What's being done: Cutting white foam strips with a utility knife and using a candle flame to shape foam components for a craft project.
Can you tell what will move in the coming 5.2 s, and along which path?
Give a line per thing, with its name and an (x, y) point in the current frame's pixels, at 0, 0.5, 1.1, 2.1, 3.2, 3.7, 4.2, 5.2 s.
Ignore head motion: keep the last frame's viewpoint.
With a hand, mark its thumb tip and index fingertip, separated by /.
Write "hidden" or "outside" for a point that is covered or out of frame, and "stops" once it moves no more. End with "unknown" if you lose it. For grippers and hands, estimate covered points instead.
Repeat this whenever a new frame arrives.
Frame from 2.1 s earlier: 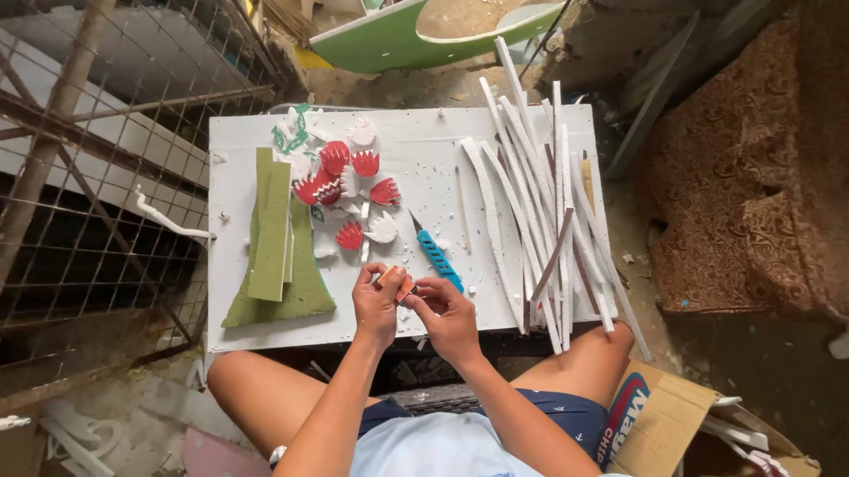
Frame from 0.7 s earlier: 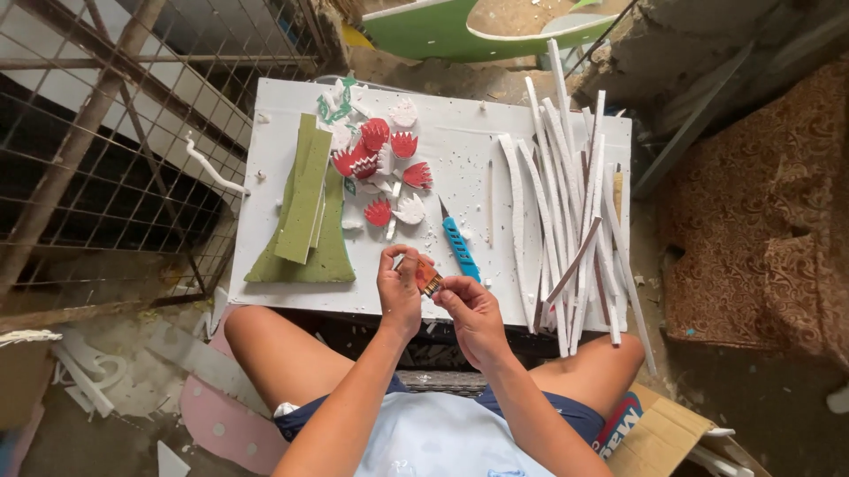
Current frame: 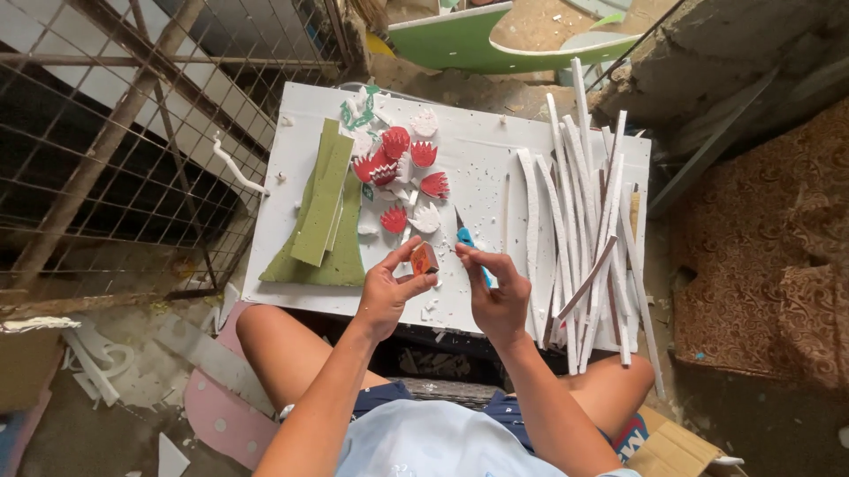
small orange matchbox: (423, 260) (419, 258) (416, 252) (411, 233) hidden hidden hidden hidden
wooden matchstick: hidden hidden (441, 231) (445, 215) (307, 150) (246, 130) (241, 130) (240, 133)
left hand: (438, 279)/(417, 236) (429, 277)/(406, 246) (426, 271)/(411, 246) (428, 238)/(416, 220) (408, 273)/(404, 261) (408, 290)/(396, 271) (370, 329)/(357, 308) (398, 334)/(383, 310)
right hand: (464, 258)/(467, 254) (469, 235)/(471, 233) (452, 241)/(450, 239) (452, 221)/(450, 217) (317, 144)/(323, 147) (258, 127)/(264, 129) (253, 128)/(257, 128) (251, 129)/(256, 128)

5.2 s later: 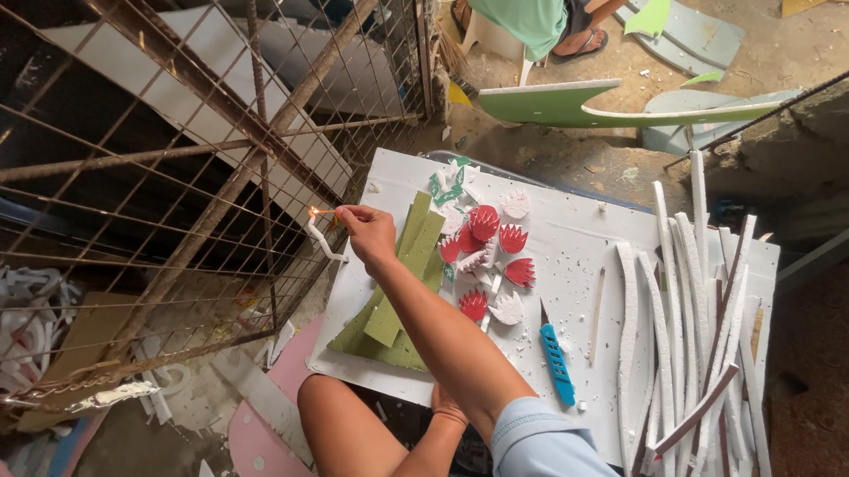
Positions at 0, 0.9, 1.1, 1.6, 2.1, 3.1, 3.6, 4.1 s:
small orange matchbox: hidden (496, 369) (513, 385) (544, 408) (549, 431) outside stops
wooden matchstick: (325, 212) hidden hidden (561, 269) outside hidden hidden hidden
blue utility knife: (554, 359) (554, 359) (554, 359) (554, 359) (554, 359) (554, 359) (567, 358) (576, 337)
left hand: (455, 431)/(440, 399) (486, 371)/(479, 348) (487, 366)/(480, 340) (488, 368)/(481, 342) (472, 366)/(481, 342) (383, 425)/(381, 436) (410, 441)/(395, 438) (502, 439)/(498, 425)
right hand: (337, 210)/(340, 207) (435, 200)/(428, 211) (476, 215)/(474, 230) (580, 276)/(575, 278) outside (582, 407)/(587, 390) (564, 382)/(575, 364) (567, 360)/(578, 343)

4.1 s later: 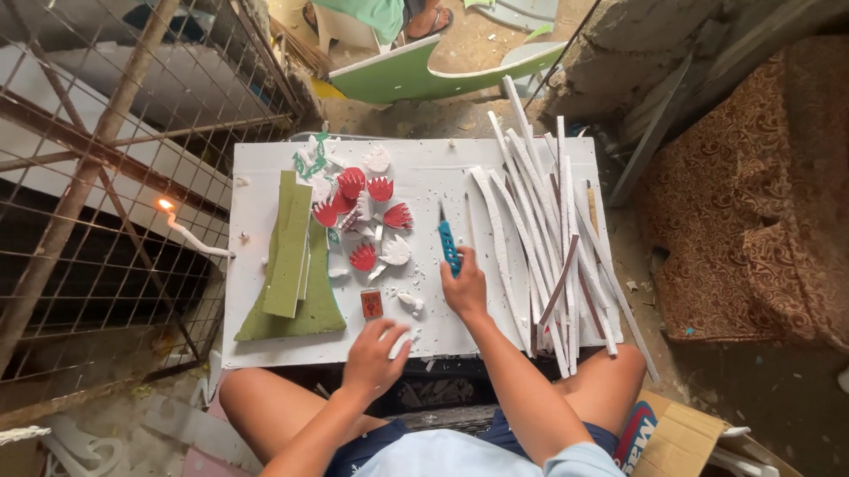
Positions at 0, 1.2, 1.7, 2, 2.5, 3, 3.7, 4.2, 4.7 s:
blue utility knife: (448, 245) (442, 230) (442, 230) (442, 230) (439, 234) (393, 282) (481, 257) (496, 252) (487, 250)
long white foam strip with a brown face: (565, 231) (565, 231) (565, 231) (559, 238) (556, 237) (565, 221) (583, 235) (555, 281) (446, 258)
left hand: (410, 348)/(404, 339) (425, 336)/(426, 311) (457, 350)/(457, 328) (455, 326)/(456, 306) (465, 270)/(458, 248) (393, 307)/(393, 300) (488, 294)/(469, 273) (499, 281)/(488, 261) (446, 237)/(446, 227)
right hand: (448, 267)/(454, 251) (484, 301)/(484, 285) (573, 230)/(581, 228) (553, 227)/(569, 222) (551, 227)/(561, 229) (561, 217)/(567, 216) (576, 237)/(572, 237) (560, 276)/(545, 268) (441, 269)/(445, 255)

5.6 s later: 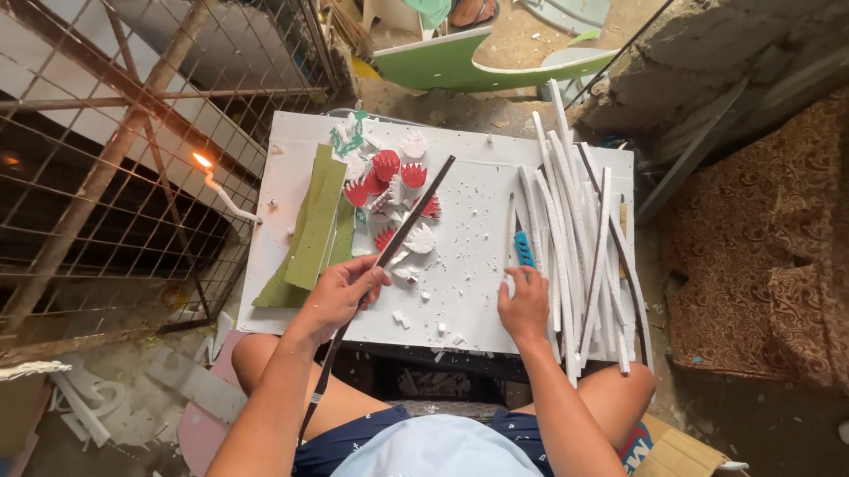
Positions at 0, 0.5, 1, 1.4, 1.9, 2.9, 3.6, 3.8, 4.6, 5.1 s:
blue utility knife: (523, 248) (525, 242) (540, 290) (511, 292) (498, 257) (498, 280) (497, 267) (493, 259) (475, 233) (475, 233)
long white foam strip with a brown face: (367, 278) (292, 319) (457, 218) (468, 213) (466, 210) (468, 201) (466, 201) (464, 193) stops
left hand: (382, 267)/(388, 258) (378, 308)/(381, 293) (457, 259)/(461, 261) (461, 239)/(473, 234) (461, 265)/(457, 259) (464, 254)/(460, 248) (466, 242)/(458, 221) (466, 243)/(464, 218) (466, 236)/(462, 208) (467, 238)/(464, 207)
right hand: (503, 285)/(506, 273) (521, 272)/(524, 255) (542, 300)/(542, 282) (497, 305)/(508, 299) (488, 271)/(500, 260) (494, 297)/(494, 287) (493, 289)/(499, 266) (491, 282)/(497, 259) (475, 256)/(480, 228) (476, 258)/(480, 231)

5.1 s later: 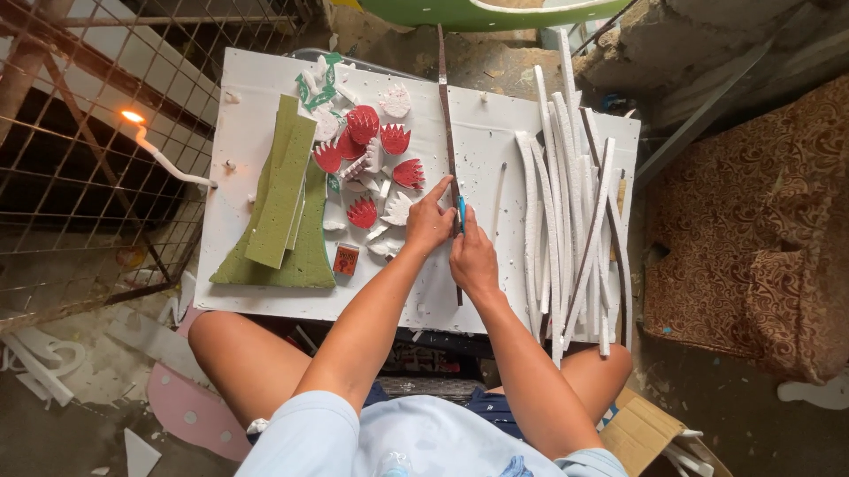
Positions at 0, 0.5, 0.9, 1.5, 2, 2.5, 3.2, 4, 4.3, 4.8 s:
blue utility knife: (462, 213) (461, 216) (462, 220) (463, 225) (462, 231) (462, 240) (463, 250) (465, 272) (467, 284) (496, 317)
right hand: (462, 238)/(467, 208) (464, 243)/(468, 211) (465, 248)/(469, 215) (466, 253)/(469, 223) (464, 256)/(467, 227) (464, 265)/(468, 237) (466, 274)/(469, 246) (469, 297)/(471, 269) (469, 310)/(472, 282) (482, 336)/(492, 319)

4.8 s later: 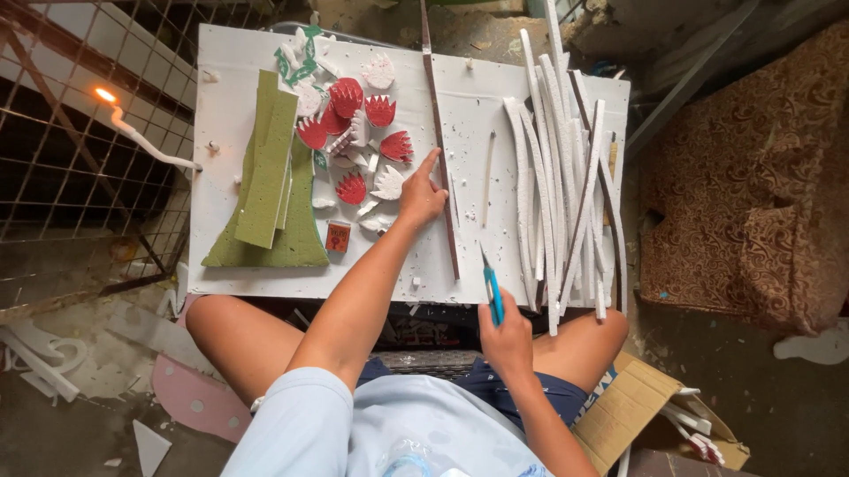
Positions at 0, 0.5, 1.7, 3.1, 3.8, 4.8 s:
blue utility knife: (492, 289) (467, 198) (487, 236) (475, 222) (454, 188) (459, 239)
long white foam strip with a brown face: (439, 138) (440, 143) (438, 130) (434, 149) (437, 152) (436, 156)
left hand: (443, 196)/(437, 153) (441, 201)/(432, 177) (457, 210)/(445, 187) (438, 183)/(433, 164) (439, 182)/(431, 156) (440, 180)/(431, 155)
right hand: (479, 308)/(488, 291) (457, 216)/(468, 210) (459, 253)/(475, 249) (473, 240)/(473, 236) (456, 207)/(458, 191) (462, 263)/(464, 248)

